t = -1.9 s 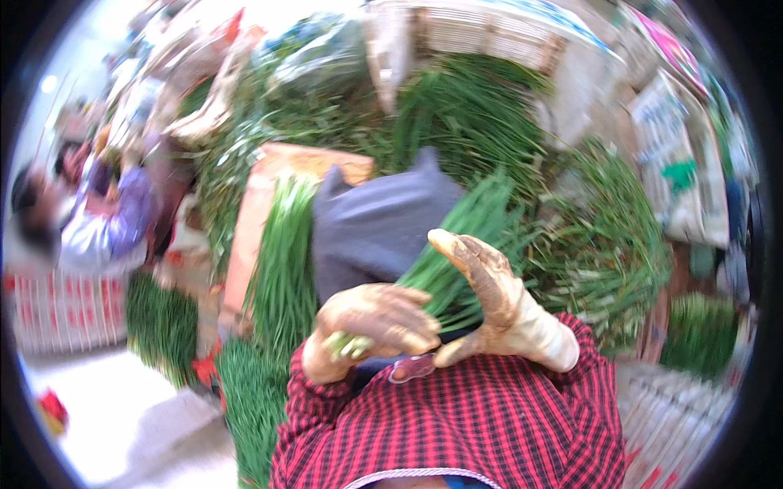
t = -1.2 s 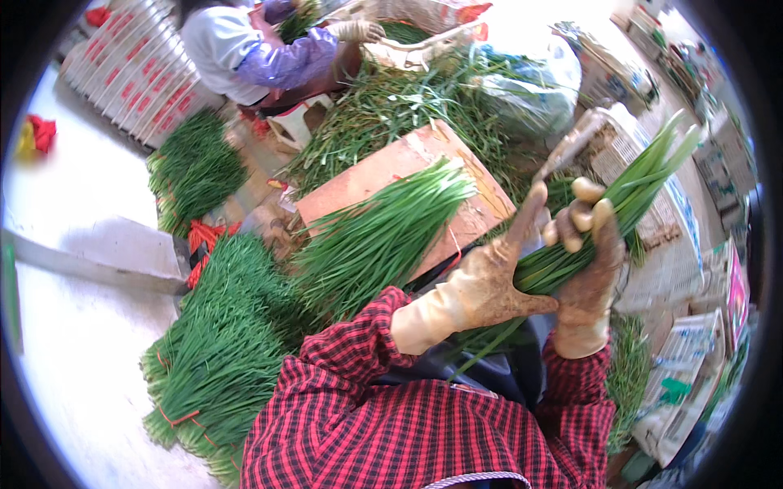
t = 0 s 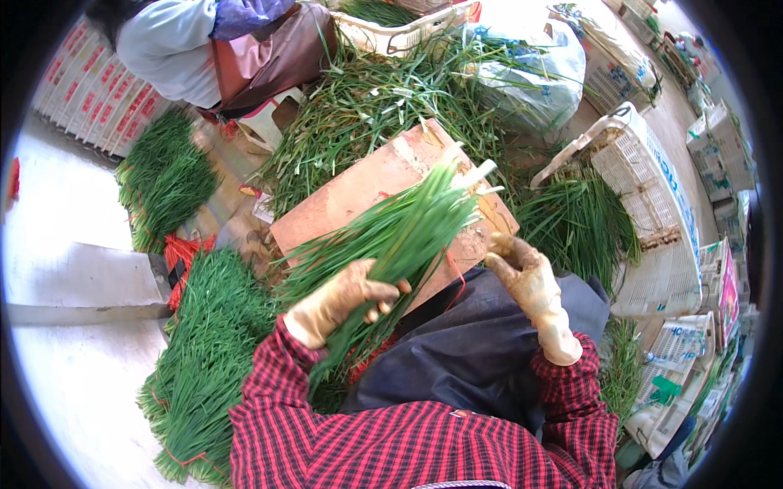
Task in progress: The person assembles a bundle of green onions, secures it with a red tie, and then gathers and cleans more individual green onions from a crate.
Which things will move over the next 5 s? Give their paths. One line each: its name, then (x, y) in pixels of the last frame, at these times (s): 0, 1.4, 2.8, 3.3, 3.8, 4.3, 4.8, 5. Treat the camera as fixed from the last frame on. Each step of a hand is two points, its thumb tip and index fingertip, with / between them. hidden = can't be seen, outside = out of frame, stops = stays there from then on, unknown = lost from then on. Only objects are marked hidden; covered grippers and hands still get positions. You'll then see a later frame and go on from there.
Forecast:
large bundle of green onions: (361, 244) (403, 264) (377, 266) (362, 269) (356, 271) (357, 269) (398, 274) (394, 269)
red tie strip: (456, 273) (456, 273) hidden (434, 250) (424, 241) (425, 231) (418, 208) (399, 205)
left hand: (397, 294)/(404, 285) (432, 235)/(404, 176) (433, 252)/(406, 193) (437, 252)/(414, 198) (439, 245)/(417, 196) (437, 236)/(419, 200) (414, 220)/(416, 212) (394, 197)/(396, 205)
right hand: (488, 261)/(497, 239) (430, 174)/(427, 174) (439, 264)/(439, 272) (439, 226)/(435, 232) (429, 251)/(428, 238) (428, 235)/(424, 225) (427, 219)/(426, 214) (415, 220)/(412, 214)

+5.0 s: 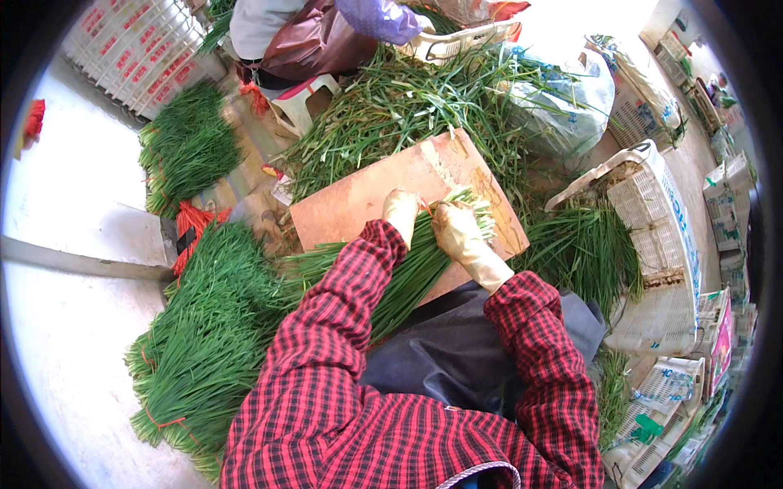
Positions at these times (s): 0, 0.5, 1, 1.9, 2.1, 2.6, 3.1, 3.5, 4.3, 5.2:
large bundle of green onions: (410, 267) (419, 265) (409, 273) (418, 277) (415, 267) (390, 247) (395, 255) (397, 256) (374, 241) (373, 257)
red tie strip: (426, 205) (433, 212) (424, 215) (431, 222) (428, 237) (406, 210) (405, 220) (415, 222) (418, 233) (425, 267)
left hand: (422, 198)/(422, 206) (427, 200)/(419, 205) (421, 214)/(422, 212) (430, 213)/(427, 222) (409, 203)/(410, 210) (381, 196)/(382, 196) (386, 195)/(384, 201) (394, 196)/(391, 202) (418, 211)/(414, 212) (381, 277)/(410, 272)
right hand: (439, 221)/(437, 215) (444, 227)/(442, 217) (438, 229)/(439, 229) (438, 229)/(438, 228) (464, 197)/(460, 193) (438, 234)/(438, 227) (444, 228)/(443, 227) (521, 207)/(521, 204) (431, 232)/(429, 207) (401, 221)/(425, 228)

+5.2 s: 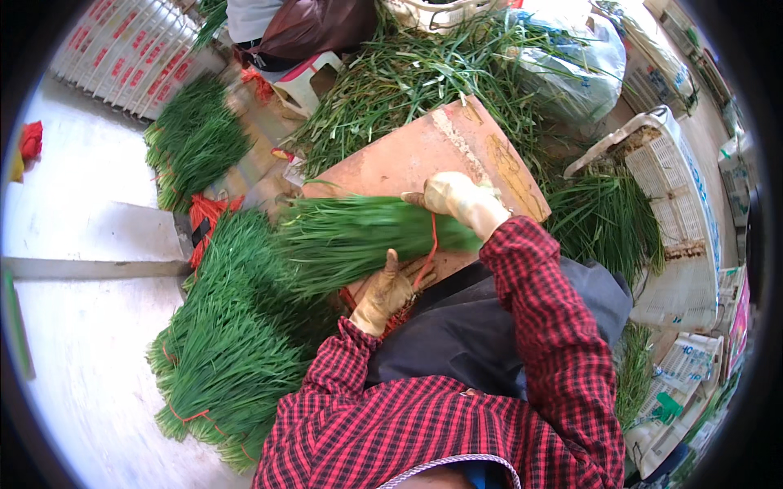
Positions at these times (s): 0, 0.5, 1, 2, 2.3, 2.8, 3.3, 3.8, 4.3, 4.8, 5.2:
large bundle of green onions: (379, 232) (359, 205) (442, 122) (429, 179) stops
red tie strip: (434, 238) (445, 273) (431, 251) (412, 219) (409, 222) (411, 218) (410, 218) (409, 218) (406, 215) (411, 217) (413, 216)
left hand: (389, 253)/(420, 246) (404, 250)/(404, 219) (432, 220)/(386, 142) (359, 219)/(353, 216) (378, 251)/(375, 243) (402, 239)/(391, 240) (402, 253)/(388, 236) (396, 250)/(387, 245) (395, 264)/(387, 259) (430, 237)/(385, 197) (426, 231)/(385, 203)
right hand: (405, 192)/(432, 198) (417, 215)/(422, 220) (432, 222)/(439, 170) (450, 217)/(461, 218) (404, 251)/(426, 250) (411, 256)/(426, 249) (414, 250)/(429, 253) (407, 250)/(423, 248) (446, 206)/(448, 218) (418, 260)/(429, 278) (429, 267)/(438, 272)

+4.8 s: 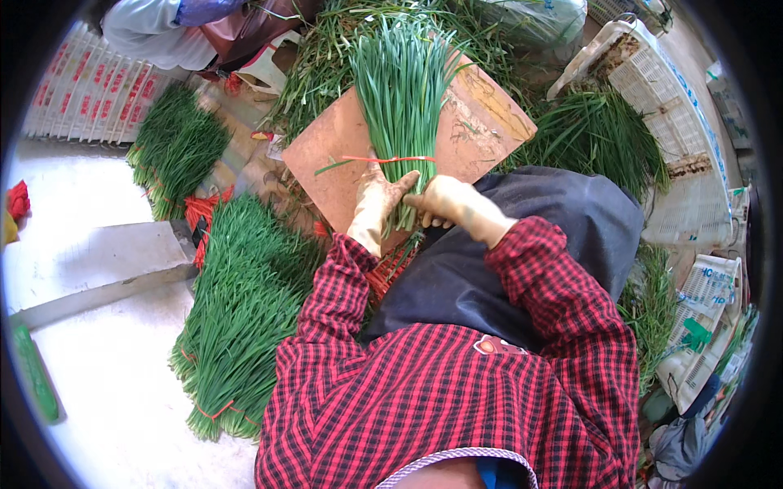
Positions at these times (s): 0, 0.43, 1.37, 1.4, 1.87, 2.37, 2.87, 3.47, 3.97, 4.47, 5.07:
large bundle of green onions: (404, 125) (405, 123) (431, 137) (433, 135) (437, 138) (400, 136) (448, 150) (434, 159) (436, 162) (436, 144) (415, 156)
red tie strip: (394, 159) (398, 159) (391, 188) (393, 187) (414, 182) (394, 190) (414, 204) (410, 217) (393, 273) (365, 201) (375, 236)
left hand: (418, 176)/(366, 146) (413, 172)/(368, 152) (401, 216)/(353, 182) (399, 219)/(349, 186) (393, 235)/(366, 204) (395, 177)/(358, 145) (410, 198)/(383, 165) (376, 212)/(361, 184) (390, 219)/(368, 189) (441, 177)/(401, 125) (405, 155)/(384, 147)
right hand: (409, 200)/(424, 217) (424, 208)/(435, 211) (420, 213)/(423, 224) (415, 219)/(420, 229) (449, 213)/(453, 209) (398, 165)/(397, 180) (415, 188)/(417, 213) (416, 183)/(427, 182) (377, 222)/(375, 218) (564, 108)/(538, 102) (473, 123)/(475, 105)

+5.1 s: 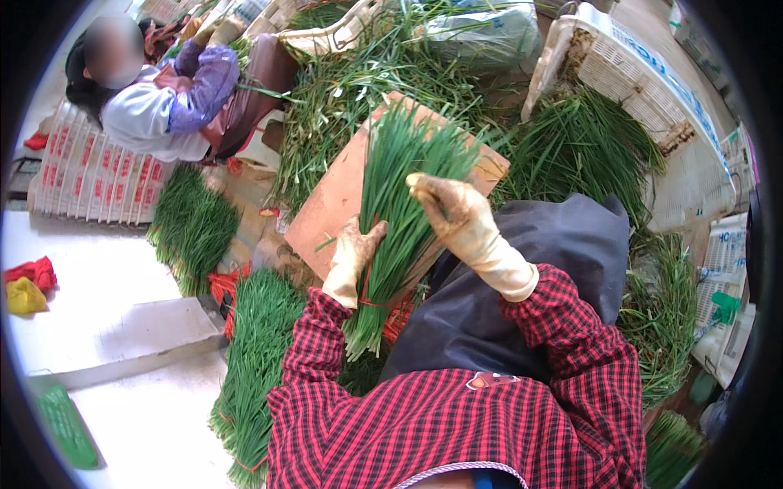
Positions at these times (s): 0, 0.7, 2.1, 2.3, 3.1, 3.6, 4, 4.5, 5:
right hand: (424, 191)/(420, 173) (441, 147)/(443, 138) (457, 209)/(453, 202) (404, 213)/(418, 227) (388, 236)/(400, 236) (479, 163)/(478, 179) (401, 242)/(399, 238) (401, 271)/(399, 254) (393, 279)/(400, 272)

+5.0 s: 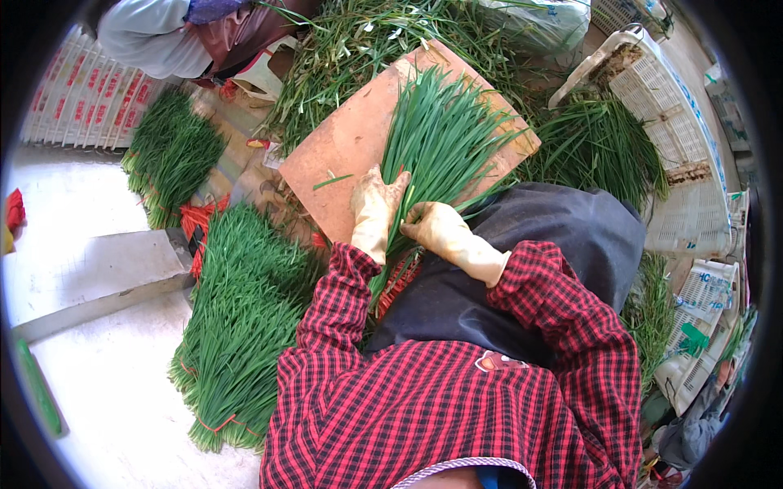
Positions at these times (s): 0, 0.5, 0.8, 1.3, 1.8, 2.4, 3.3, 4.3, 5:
large bundle of green onions: (418, 181) (424, 183) (395, 182) (396, 187) (393, 190) (396, 190) (397, 184) (395, 186) (391, 187)
red tie strip: hidden hidden (368, 254) (368, 259) (371, 260) (372, 261) (378, 263) (377, 264) (418, 258)
left hand: (406, 175)/(377, 170) (416, 172)/(387, 160) (386, 156)/(377, 156) (378, 163)/(370, 163) (382, 164)/(372, 164) (378, 174)/(366, 169) (381, 178)/(366, 163) (369, 177)/(351, 165) (405, 238)/(358, 191)
right hand: (403, 232)/(410, 227) (502, 126)/(508, 131) (420, 199)/(443, 186) (422, 198)/(442, 190) (403, 180)/(406, 171) (400, 179)/(403, 172) (391, 191)/(394, 180) (506, 87)/(505, 93) (527, 87)/(526, 82)

